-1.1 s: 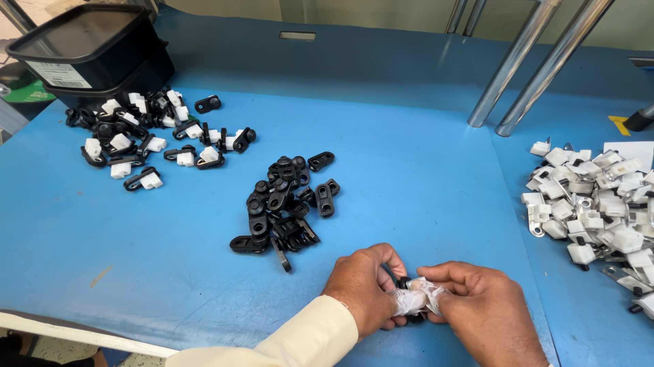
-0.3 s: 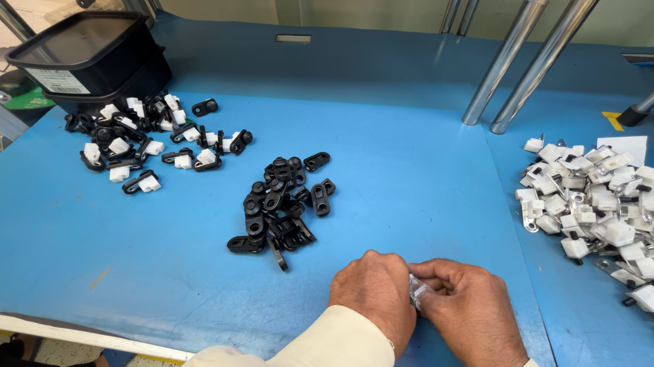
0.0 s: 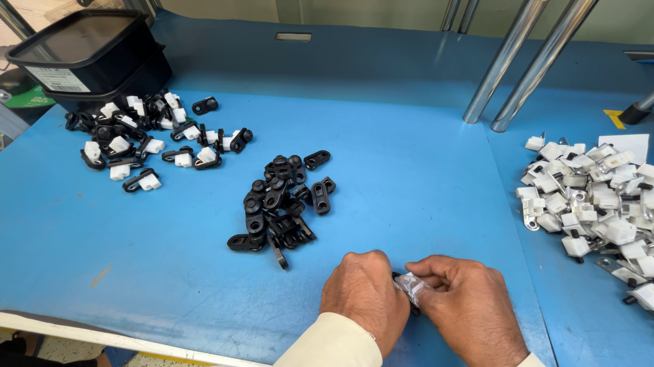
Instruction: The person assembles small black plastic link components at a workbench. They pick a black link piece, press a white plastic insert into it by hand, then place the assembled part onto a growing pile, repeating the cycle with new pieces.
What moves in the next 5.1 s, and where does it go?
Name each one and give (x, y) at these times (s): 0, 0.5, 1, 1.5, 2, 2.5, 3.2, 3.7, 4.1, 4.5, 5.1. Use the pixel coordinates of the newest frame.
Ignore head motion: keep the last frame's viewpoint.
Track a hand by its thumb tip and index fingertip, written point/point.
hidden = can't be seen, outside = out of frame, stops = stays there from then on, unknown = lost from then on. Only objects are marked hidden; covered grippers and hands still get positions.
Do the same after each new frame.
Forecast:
black plastic link with white insert: (408, 293) (403, 291) (399, 286) (398, 271) (397, 266) (391, 276) (390, 262) (388, 261) (391, 255) (391, 255) (404, 271)
left hand: (396, 292)/(381, 294) (386, 302)/(388, 291) (396, 304)/(390, 293) (392, 291)/(387, 280) (399, 284)/(392, 256) (382, 296)/(388, 264) (377, 289)/(387, 245) (391, 271)/(386, 245) (393, 267)/(386, 241) (388, 273)/(383, 242) (392, 289)/(407, 261)
right hand: (410, 285)/(411, 271) (417, 275)/(407, 266) (419, 266)/(410, 273) (419, 264)/(414, 251) (412, 265)/(406, 277) (416, 278)/(400, 279) (416, 269)/(404, 277) (422, 259)/(402, 272) (424, 262)/(406, 267) (421, 266)/(409, 266) (437, 266)/(426, 267)

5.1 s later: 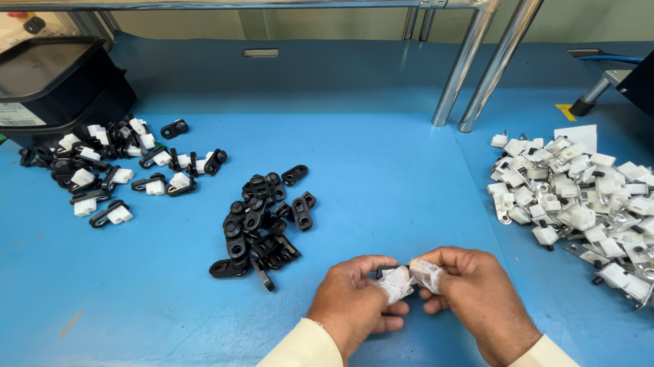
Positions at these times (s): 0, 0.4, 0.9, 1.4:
black plastic link with white insert: (394, 275) (404, 268) (403, 267) (409, 266)
left hand: (385, 295)/(396, 265) (390, 288)/(402, 267) (401, 276)/(397, 268) (405, 280)/(407, 273)
right hand: (426, 267)/(415, 268) (427, 266)/(417, 272) (428, 254)/(417, 274) (429, 254)/(418, 268)

